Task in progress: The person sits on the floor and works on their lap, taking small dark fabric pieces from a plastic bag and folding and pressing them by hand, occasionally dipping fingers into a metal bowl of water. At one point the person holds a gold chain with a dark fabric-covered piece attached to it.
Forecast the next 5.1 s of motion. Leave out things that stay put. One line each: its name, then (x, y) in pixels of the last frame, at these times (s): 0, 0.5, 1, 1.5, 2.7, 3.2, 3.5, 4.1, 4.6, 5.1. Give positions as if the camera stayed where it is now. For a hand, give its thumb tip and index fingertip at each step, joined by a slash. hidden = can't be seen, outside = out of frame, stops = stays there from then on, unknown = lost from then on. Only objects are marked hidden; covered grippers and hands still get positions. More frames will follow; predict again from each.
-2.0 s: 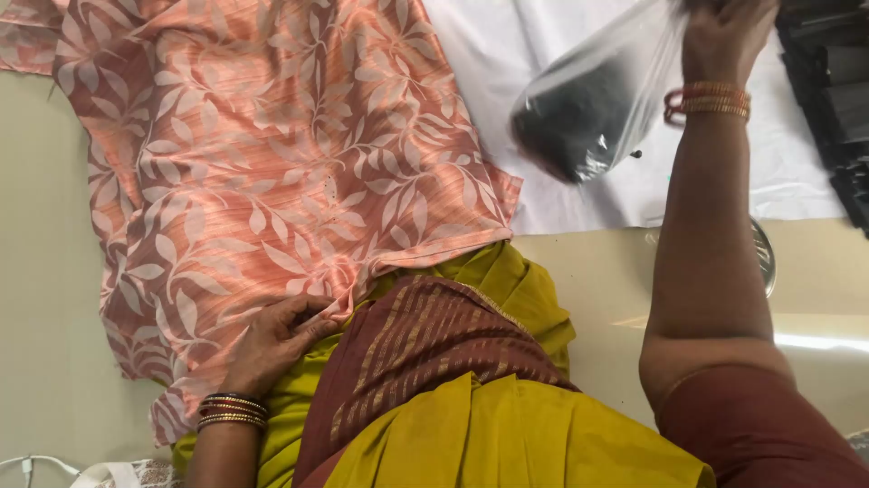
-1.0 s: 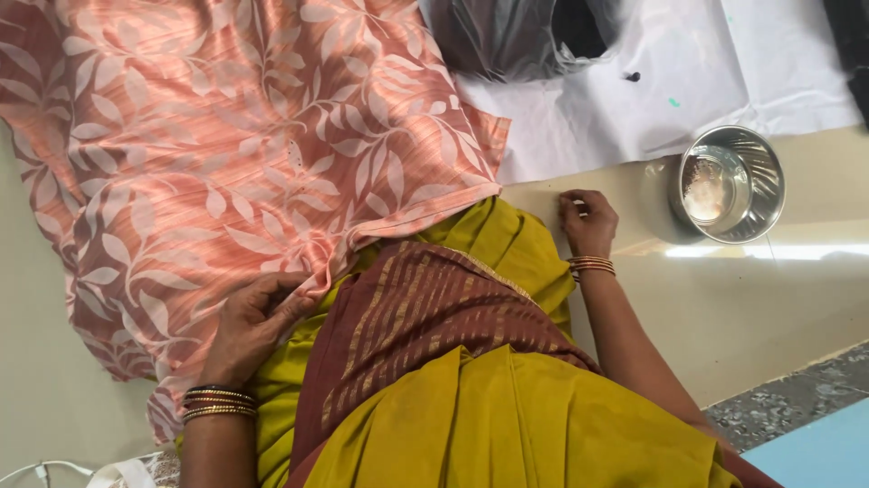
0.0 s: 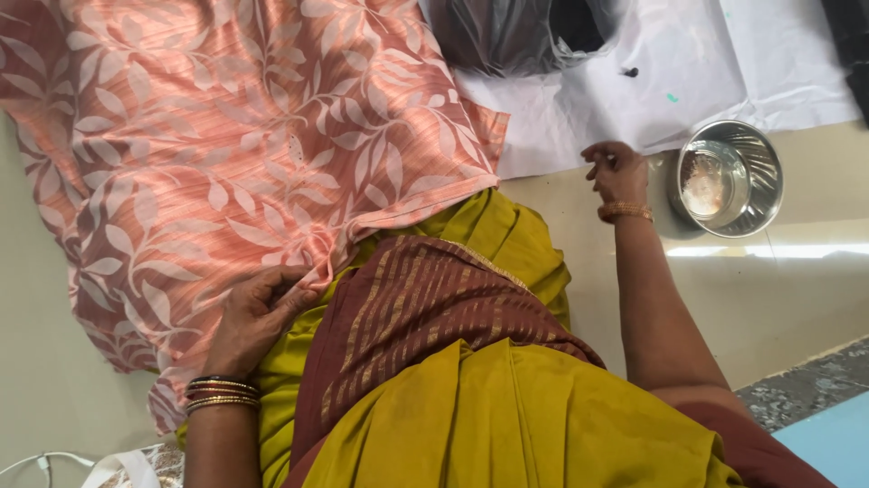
steel bowl: (728, 178) (728, 178) (728, 178) (728, 178) (728, 178) (728, 178) (728, 178) (728, 178) (728, 178) (727, 153)
right hand: (594, 158)/(585, 156) (577, 207)/(554, 191) (582, 217)/(568, 203) (581, 230)/(564, 211) (570, 209)/(572, 210) (636, 196)/(631, 193) (737, 188)/(733, 184) (381, 125)/(388, 104) (712, 179)/(683, 190) (704, 214)/(736, 206)

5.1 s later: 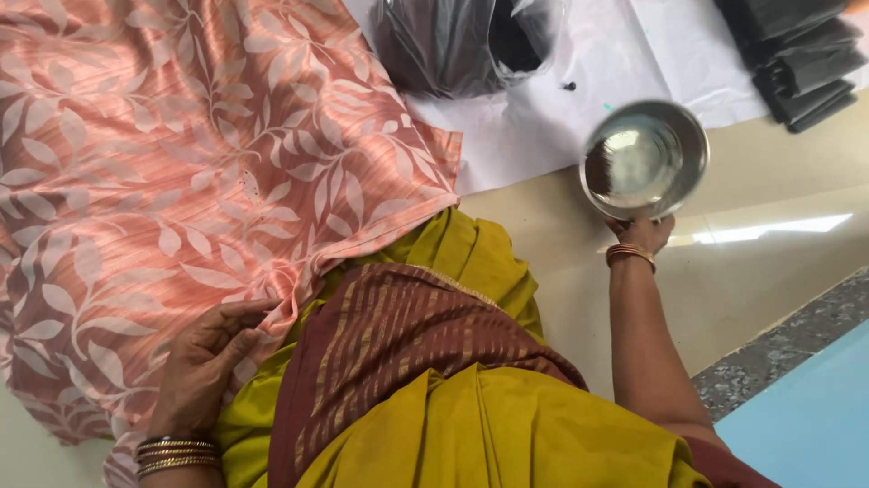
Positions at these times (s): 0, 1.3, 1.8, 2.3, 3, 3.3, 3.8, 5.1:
clear plastic bag of dark fabric pieces: (466, 41) outside (438, 24) (462, 30) (453, 25) (458, 34) (453, 45) (453, 45)
steel bowl: (644, 160) (513, 177) stops
small dark sheer fabric square: hidden hidden hidden hidden hidden hidden (520, 0) (229, 277)
left hand: (257, 329)/(266, 307) (186, 314)/(187, 305) (184, 312)/(185, 304) (185, 314)/(188, 306) (180, 315)/(184, 305) (190, 311)/(195, 300) (195, 306)/(200, 298) (218, 276)/(238, 266)
right hand: (633, 216)/(659, 206) (445, 49)/(440, 17) (393, 83)/(390, 62) (456, 50)/(473, 23) (494, 8)/(496, 4) (464, 46)/(476, 26) (523, 1)/outside (507, 208)/(513, 200)

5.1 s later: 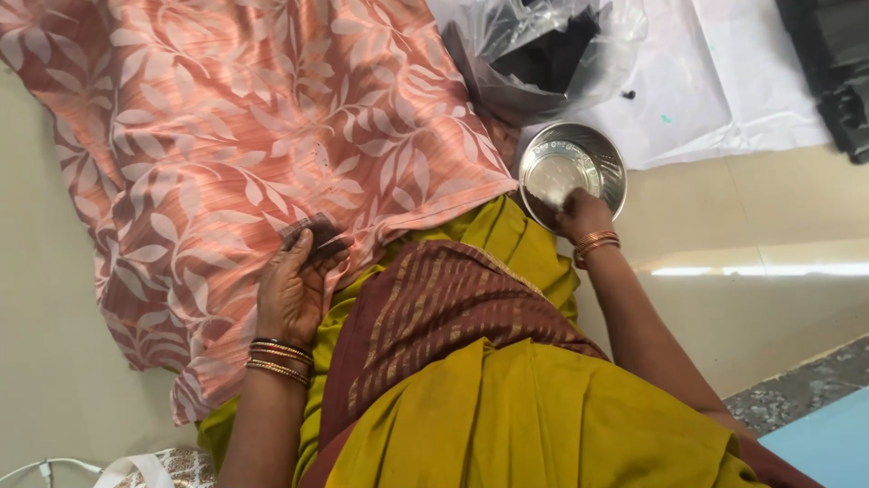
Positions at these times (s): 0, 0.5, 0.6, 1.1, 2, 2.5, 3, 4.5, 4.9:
small dark sheer fabric square: (311, 235) (314, 233) (311, 233) (308, 234) (321, 233) (320, 233) (322, 233) (331, 229) (332, 231)
left hand: (303, 231)/(319, 226) (305, 228)/(322, 225) (302, 228)/(320, 225) (306, 232)/(318, 223) (329, 252)/(337, 222) (334, 247)/(344, 228) (335, 250)/(344, 230) (332, 243)/(350, 225) (333, 243)/(348, 224)
right hand: (561, 212)/(568, 205) (529, 198)/(525, 192) (534, 200)/(530, 196) (536, 213)/(520, 202) (455, 162)/(452, 152) (333, 229)/(325, 226) (333, 229)/(322, 225) (408, 165)/(398, 158) (591, 166)/(587, 157)

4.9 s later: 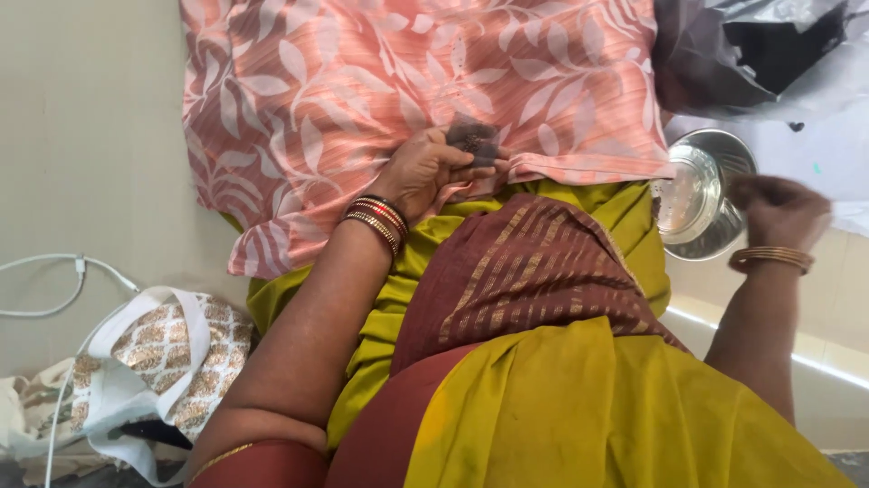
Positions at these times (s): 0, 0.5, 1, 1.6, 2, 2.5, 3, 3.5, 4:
left hand: (471, 153)/(490, 141) (473, 150)/(491, 136) (469, 155)/(486, 138) (471, 155)/(490, 143) (470, 154)/(487, 144) (476, 152)/(489, 143) (468, 131)/(490, 141) (472, 143)/(492, 148) (483, 159)/(493, 154)
right hand: (738, 187)/(739, 175) (711, 199)/(720, 181) (519, 158)/(511, 142) (503, 167)/(488, 147) (495, 168)/(486, 157) (495, 167)/(492, 157) (502, 151)/(501, 141) (502, 142)/(508, 131) (497, 150)/(502, 136)

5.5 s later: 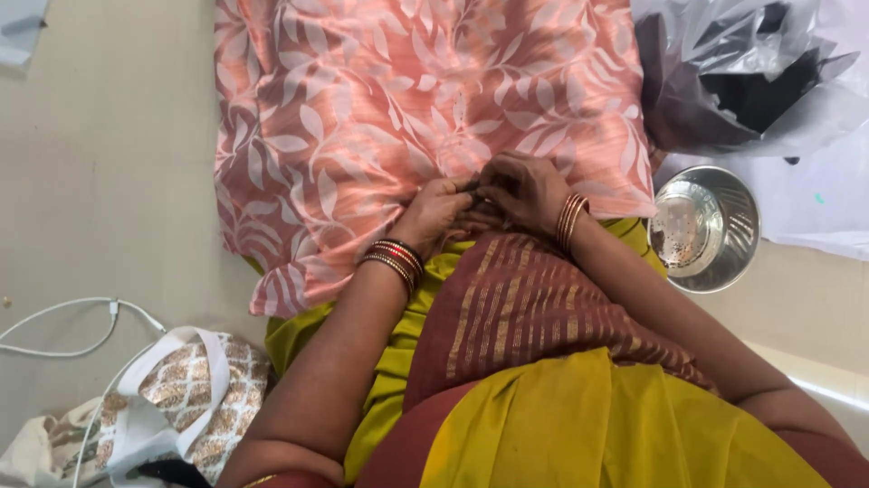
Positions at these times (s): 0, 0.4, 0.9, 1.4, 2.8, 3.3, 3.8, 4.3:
small dark sheer fabric square: (472, 188) (472, 192) (475, 186) (482, 174) (483, 183) (489, 189) (498, 185) (508, 200)
left hand: (477, 193)/(494, 195) (474, 195)/(493, 197) (476, 189)/(494, 192) (473, 181)/(478, 174) (482, 190)/(482, 183) (486, 200)/(493, 196) (493, 192)/(499, 195) (502, 202)/(505, 204)
right hand: (487, 193)/(488, 180) (484, 194)/(487, 165) (485, 185)/(488, 175) (490, 174)/(494, 170) (489, 183)/(495, 176) (495, 203)/(477, 183) (499, 191)/(497, 178) (518, 202)/(511, 195)

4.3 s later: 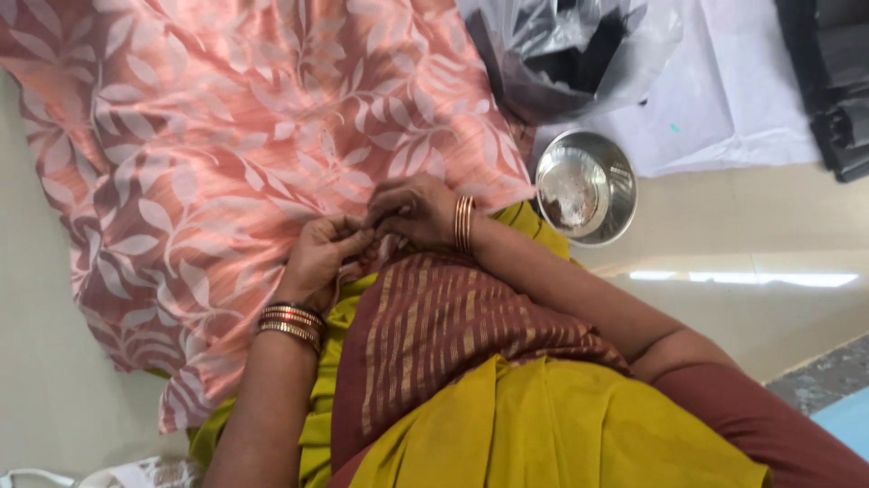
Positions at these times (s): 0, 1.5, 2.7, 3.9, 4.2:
left hand: (366, 231)/(371, 231) (365, 222)/(365, 217) (364, 213)/(378, 227) (350, 214)/(353, 227) (354, 213)/(358, 228)
right hand: (380, 227)/(369, 223) (388, 203)/(401, 221) (382, 216)/(383, 185) (379, 222)/(348, 178) (376, 232)/(327, 179)

